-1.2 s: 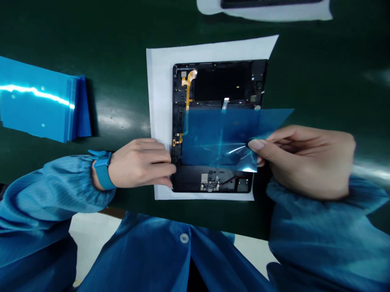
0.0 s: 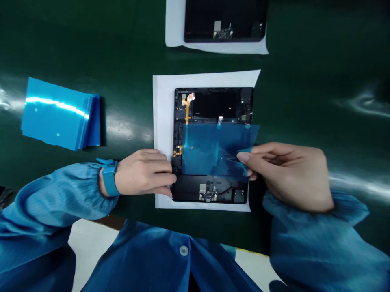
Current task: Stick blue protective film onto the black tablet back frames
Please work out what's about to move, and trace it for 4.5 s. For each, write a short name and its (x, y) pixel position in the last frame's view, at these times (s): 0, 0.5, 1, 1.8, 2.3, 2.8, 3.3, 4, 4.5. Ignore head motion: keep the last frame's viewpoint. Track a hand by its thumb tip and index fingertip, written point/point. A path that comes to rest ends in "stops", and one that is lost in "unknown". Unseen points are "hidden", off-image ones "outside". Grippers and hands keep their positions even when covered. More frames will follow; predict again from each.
blue protective film: (216, 149) (216, 150) (225, 156) (203, 154) (215, 157) (215, 157) (215, 157) outside outside
black tablet back frame on white sheet: (212, 146) (212, 146) (212, 146) (212, 146) (212, 146) (212, 146) (203, 153) outside outside
black tablet back frame on white sheet: (225, 16) (225, 16) (225, 16) (225, 16) (225, 16) (225, 16) (225, 16) outside outside
left hand: (177, 195)/(171, 180) (176, 196)/(173, 180) (170, 149)/(189, 145) (173, 162)/(174, 111) (176, 164)/(175, 109) (193, 88)/(190, 74) (186, 83)/(188, 87) outside outside
right hand: (232, 159)/(240, 155) (232, 158)/(238, 151) (241, 146)/(242, 146) (184, 158)/(178, 132) (185, 187)/(183, 154) (220, 193)/(214, 172) (240, 158)/(242, 139) outside/(257, 7) (215, 23)/(213, 28)

